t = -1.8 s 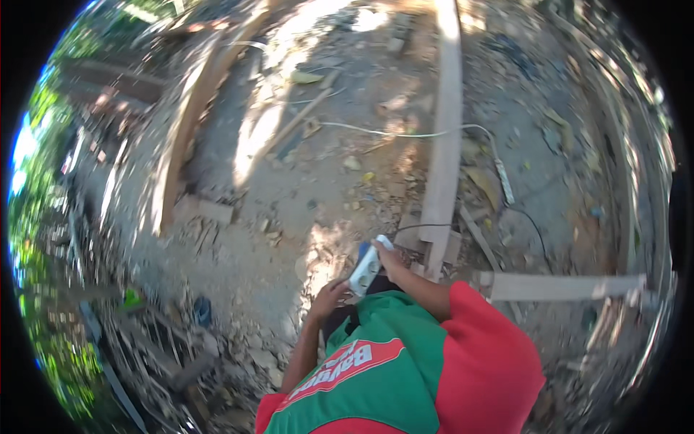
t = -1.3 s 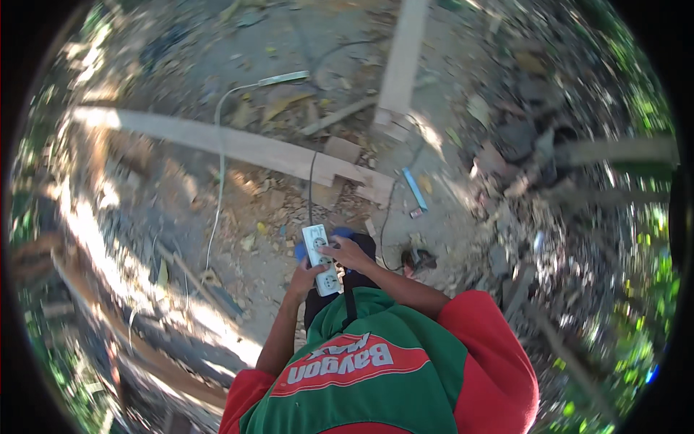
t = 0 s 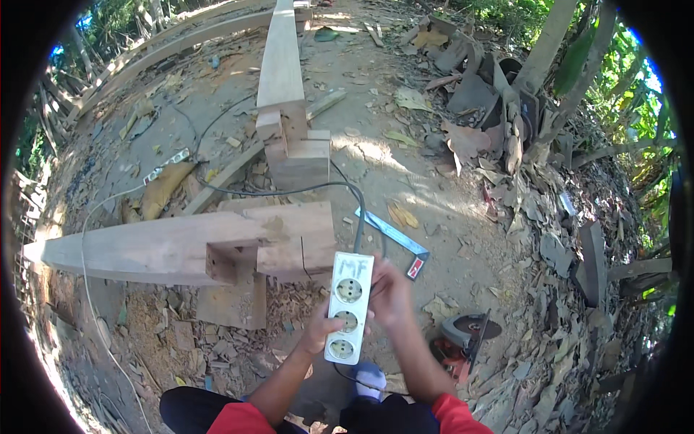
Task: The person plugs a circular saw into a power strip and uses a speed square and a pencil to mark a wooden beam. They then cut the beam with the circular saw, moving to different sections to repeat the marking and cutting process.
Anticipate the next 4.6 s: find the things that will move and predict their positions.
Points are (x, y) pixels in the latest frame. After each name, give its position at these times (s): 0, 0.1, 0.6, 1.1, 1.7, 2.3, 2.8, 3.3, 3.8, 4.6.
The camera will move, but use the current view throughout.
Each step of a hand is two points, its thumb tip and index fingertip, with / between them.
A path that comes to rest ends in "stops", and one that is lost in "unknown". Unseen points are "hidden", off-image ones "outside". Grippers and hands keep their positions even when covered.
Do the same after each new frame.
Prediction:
white three-socket power strip: (348, 308) (342, 313) (292, 335) (261, 299) (300, 300) (308, 308) (345, 316) (444, 247) (441, 240) (441, 240)
black plug with cord: hidden (339, 165) (529, 188) (370, 296) (339, 341) (324, 336) (358, 342) hidden hidden hidden
steel square with red label: (397, 238) (397, 238) (397, 238) (397, 238) (397, 238) (397, 238) (397, 238) (397, 238) (409, 237) (276, 324)
left hand: (340, 322)/(357, 294) (340, 327)/(354, 300) (299, 343)/(303, 311) (269, 301)/(273, 268) (297, 286)/(306, 266) (318, 293)/(317, 273) (356, 299)/(353, 280) (322, 313)/(318, 303) (345, 315)/(347, 312) (294, 311)/(291, 295)
right hand: (392, 253)/(383, 249) (437, 226)/(431, 229) (571, 168)/(565, 167) (394, 322)/(387, 310) (339, 353)/(347, 336) (331, 347)/(335, 335) (367, 349)/(373, 341) (460, 245)/(463, 242) (426, 262)/(427, 267) unknown

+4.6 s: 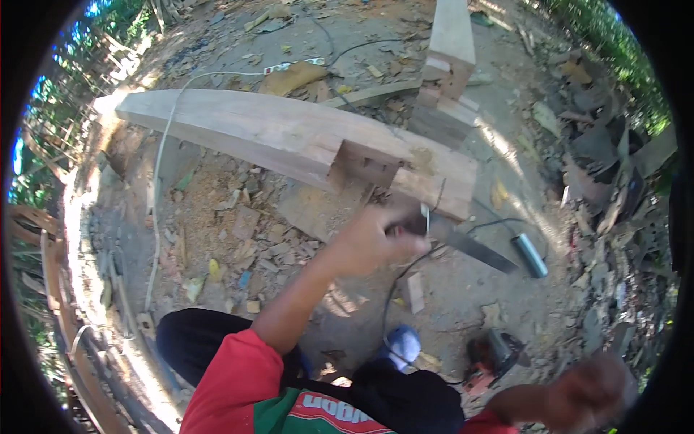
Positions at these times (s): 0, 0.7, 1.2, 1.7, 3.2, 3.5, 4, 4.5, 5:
steel square with red label: (455, 239) (412, 187) (411, 197) (416, 199) hidden (414, 200) (326, 92) (256, 98) (287, 98)
black pencil: hidden hidden (531, 300) (500, 299) (463, 160) (467, 210) (592, 408) hidden hidden
left hand: (423, 241)/(418, 225) (423, 131)/(413, 125) (429, 146)/(428, 127) (433, 144)/(433, 126) unknown

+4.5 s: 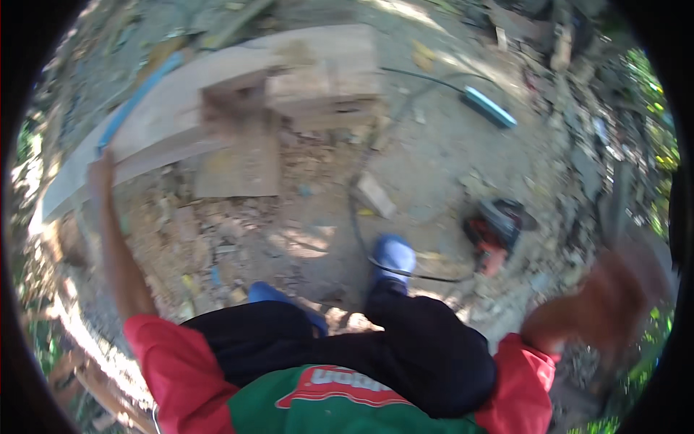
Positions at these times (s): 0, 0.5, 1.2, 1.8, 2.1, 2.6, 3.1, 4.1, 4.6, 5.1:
red circular saw: (496, 232) (499, 225) (474, 191) (307, 177) (293, 171) (299, 172) (287, 166) (282, 145) (286, 130) (282, 117)
steel square with red label: (134, 103) (144, 86) (105, 122) stops
left hand: (104, 151)/(100, 162) (129, 94)/(114, 95) (218, 80)/(206, 70) (228, 70)/(218, 56) (228, 68)/(217, 58) stops
right hand: (528, 200)/(521, 176) (470, 239)/(475, 237) (507, 232)/(498, 202) (266, 222)/(298, 206) (265, 217)/(294, 194) (270, 221)/(292, 202) (261, 201)/(286, 190) (257, 176)/(277, 177) (267, 158)/(282, 162) (269, 135)/(287, 136)

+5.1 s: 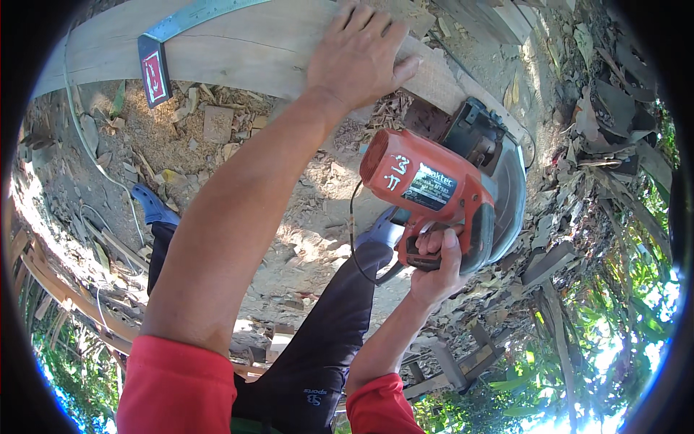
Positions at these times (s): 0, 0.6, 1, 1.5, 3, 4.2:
red circular saw: (447, 191) (453, 183) (457, 178) (461, 169) (478, 142) (499, 100)
left hand: (418, 59)/(400, 22) (413, 58)/(400, 27) (410, 59)/(398, 28) (410, 60)/(397, 30) (400, 59)/(395, 34) (385, 65)/(392, 37)
right hand: (450, 233)/(452, 228) (452, 228)/(452, 228) (458, 221)/(455, 223) (464, 213)/(461, 216) (483, 187)/(474, 193) (498, 145)/(503, 130)

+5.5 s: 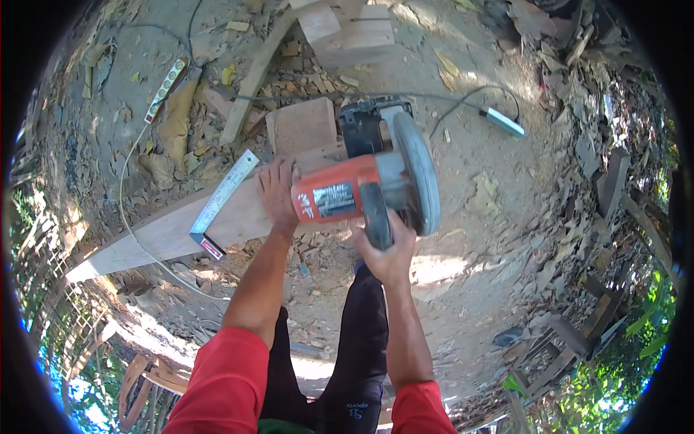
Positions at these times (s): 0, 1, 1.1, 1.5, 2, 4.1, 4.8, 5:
red circular saw: (371, 182) (496, 229) (495, 228) (480, 229) stops
steel square with red label: (220, 197) (220, 197) (220, 197) (220, 197) (211, 204) outside stops
left hand: (298, 173)/(290, 160) (284, 173)/(278, 162) (286, 172)/(280, 161) (292, 175)/(285, 157) (235, 175)/(227, 180) (271, 271)/(284, 275) (451, 240)/(448, 230) (483, 216)/(480, 211)
right hand: (356, 231)/(368, 213) (464, 236)/(475, 227) (463, 236)/(473, 228) (369, 254)/(375, 255) (236, 255)/(245, 237) (329, 247)/(340, 249) (438, 110)/(444, 114) (476, 101)/(482, 107)

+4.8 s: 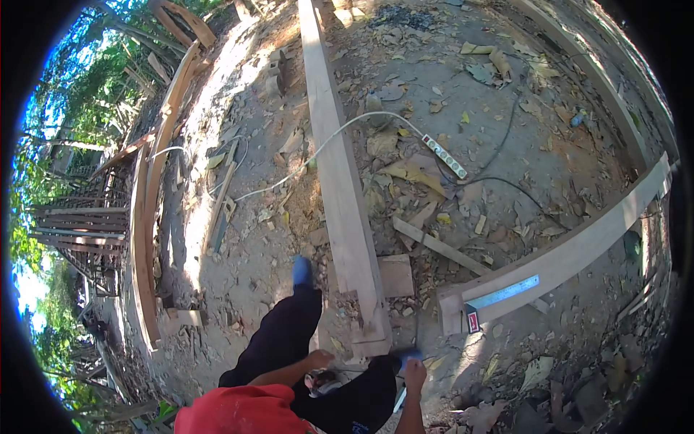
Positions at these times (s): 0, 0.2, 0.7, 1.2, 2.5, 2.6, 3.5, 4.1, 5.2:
steel square with red label: (500, 295) (500, 295) (500, 295) (500, 295) (500, 295) (500, 295) (500, 295) (500, 295) (461, 364)
long notched wooden beam: (339, 184) (339, 184) (339, 184) (349, 238) (374, 192) (368, 195) (355, 210) (345, 230) (337, 218)
left hand: (329, 364)/(335, 362) (344, 384)/(347, 382) (358, 325)/(367, 334) (352, 328)/(370, 329) (380, 329)/(389, 336) (373, 329)/(383, 338) (357, 324)/(368, 331) (352, 279)/(346, 259) (365, 281)/(354, 246)
right hand: (410, 359)/(408, 361) (416, 379)/(413, 383) (422, 328)/(422, 335) (394, 323)/(391, 334) (434, 322)/(424, 325) (430, 321)/(422, 323) (391, 343)/(401, 346) (382, 330)/(392, 333) (424, 363)/(436, 363)

